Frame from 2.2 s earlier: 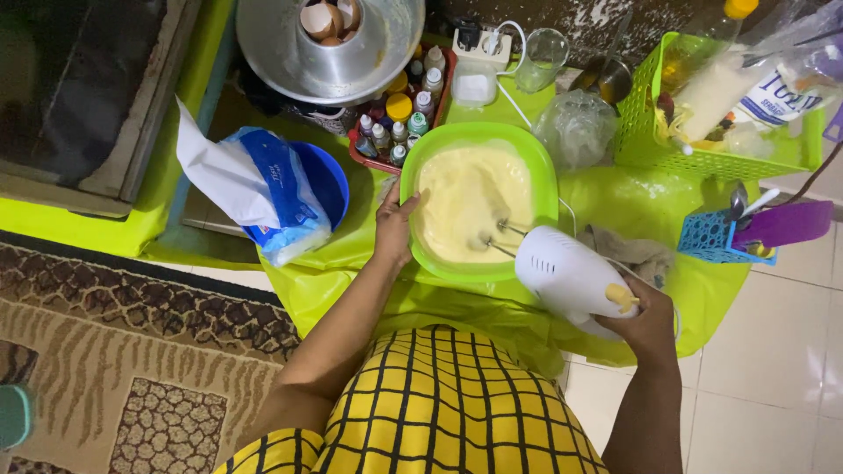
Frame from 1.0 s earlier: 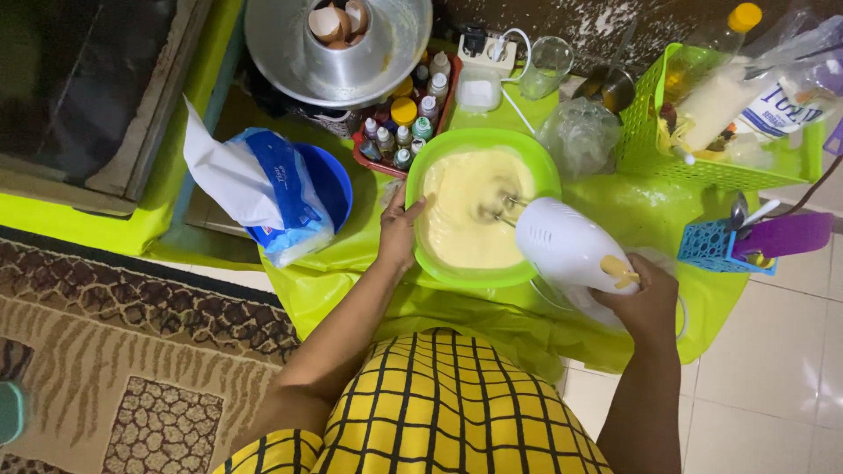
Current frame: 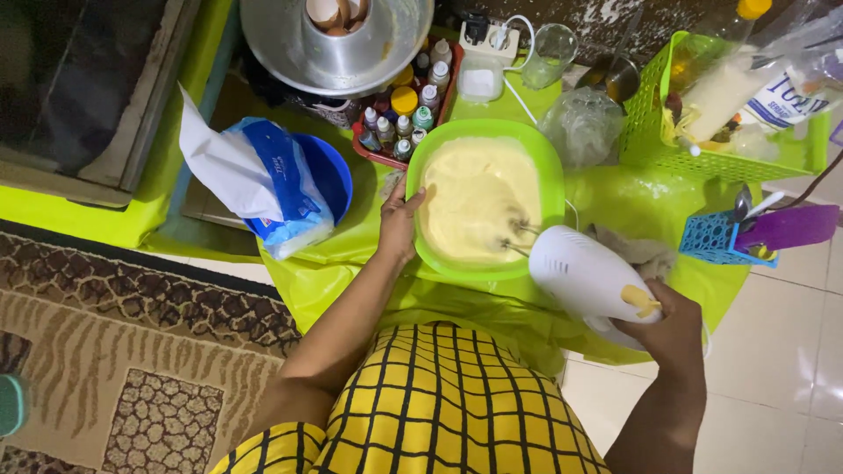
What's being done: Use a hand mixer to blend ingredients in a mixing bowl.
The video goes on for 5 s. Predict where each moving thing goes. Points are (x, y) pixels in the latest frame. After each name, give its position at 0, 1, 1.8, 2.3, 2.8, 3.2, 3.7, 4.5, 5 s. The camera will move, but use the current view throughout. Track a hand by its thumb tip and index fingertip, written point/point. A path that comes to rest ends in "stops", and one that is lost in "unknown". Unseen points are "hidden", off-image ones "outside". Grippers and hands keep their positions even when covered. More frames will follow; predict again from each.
white electric hand mixer: (586, 279) (550, 258) (594, 278) (563, 274) (555, 232) (594, 246) (546, 251) (598, 234) (558, 230)
green plastic mixing bowl: (485, 199) (489, 203) (494, 204) stops
left hand: (422, 193)/(415, 170) (426, 190)/(415, 172) (424, 191)/(424, 173) (426, 188)/(423, 174) (429, 189)/(427, 175) (427, 189)/(429, 174) (429, 185)/(429, 168) stops
right hand: (614, 326)/(632, 287) (578, 300)/(593, 272) (622, 326)/(646, 285) (596, 319)/(609, 289) (577, 269)/(598, 242) (616, 286)/(639, 248) (577, 292)/(589, 243) (617, 262)/(639, 228) (560, 259)/(582, 187)

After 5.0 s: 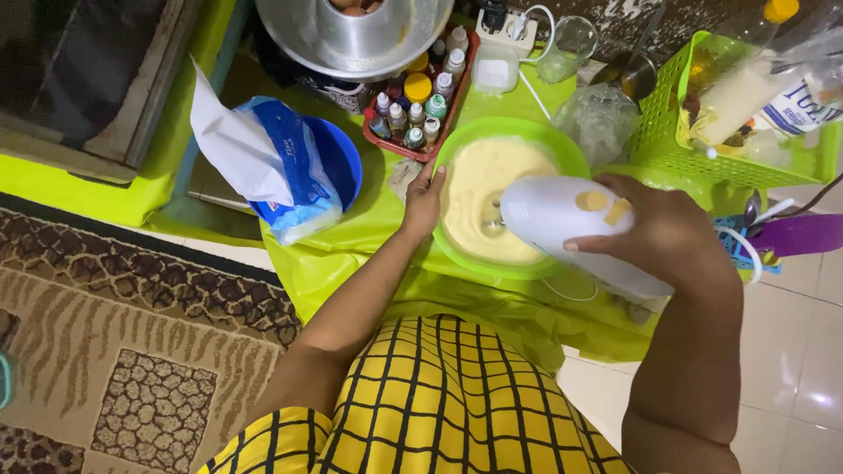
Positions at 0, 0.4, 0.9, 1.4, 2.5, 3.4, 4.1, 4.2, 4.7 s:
white electric hand mixer: (574, 225) (552, 197) (547, 200) (581, 230) (581, 232) (563, 219) (614, 232) (615, 233) (589, 227)
right hand: (577, 255)/(601, 184) (548, 221)/(578, 153) (547, 227)/(571, 160) (589, 260)/(607, 191) (593, 265)/(602, 193) (573, 253)/(582, 182) (627, 265)/(638, 201) (627, 264)/(635, 205) (603, 260)/(608, 193)

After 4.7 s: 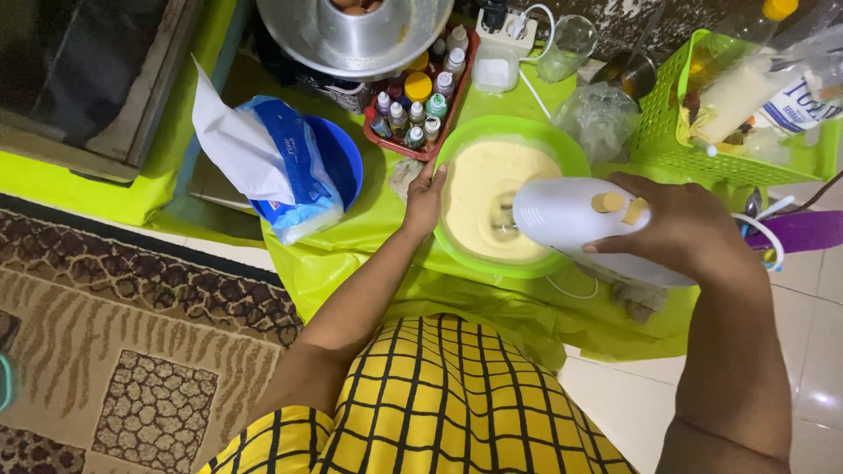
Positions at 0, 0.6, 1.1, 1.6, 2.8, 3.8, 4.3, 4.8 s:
white electric hand mixer: (589, 224) (550, 197) (551, 175) (590, 171) (591, 242) (548, 196) (597, 183) (623, 220)
right hand: (603, 256)/(608, 190) (558, 229)/(571, 158) (559, 203)/(569, 135) (595, 195)/(615, 130) (615, 277)/(610, 211) (556, 225)/(571, 152) (601, 205)/(624, 141) (630, 243)/(658, 179)

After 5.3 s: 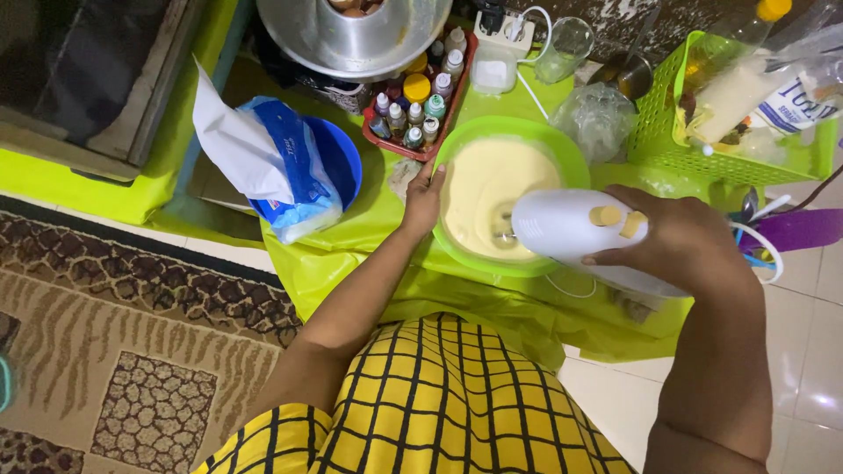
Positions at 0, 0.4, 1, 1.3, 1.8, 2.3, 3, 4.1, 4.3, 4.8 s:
white electric hand mixer: (586, 233) (559, 222) (550, 219) (572, 228) (610, 237) (599, 236) (561, 229) (567, 209) (589, 217) (608, 224)
right hand: (598, 269)/(610, 201) (571, 255)/(583, 183) (563, 250)/(572, 181) (588, 263)/(596, 189) (625, 267)/(631, 202) (615, 271)/(625, 202) (573, 264)/(583, 188) (570, 236)/(591, 170) (597, 245)/(616, 173) (611, 246)/(636, 183)

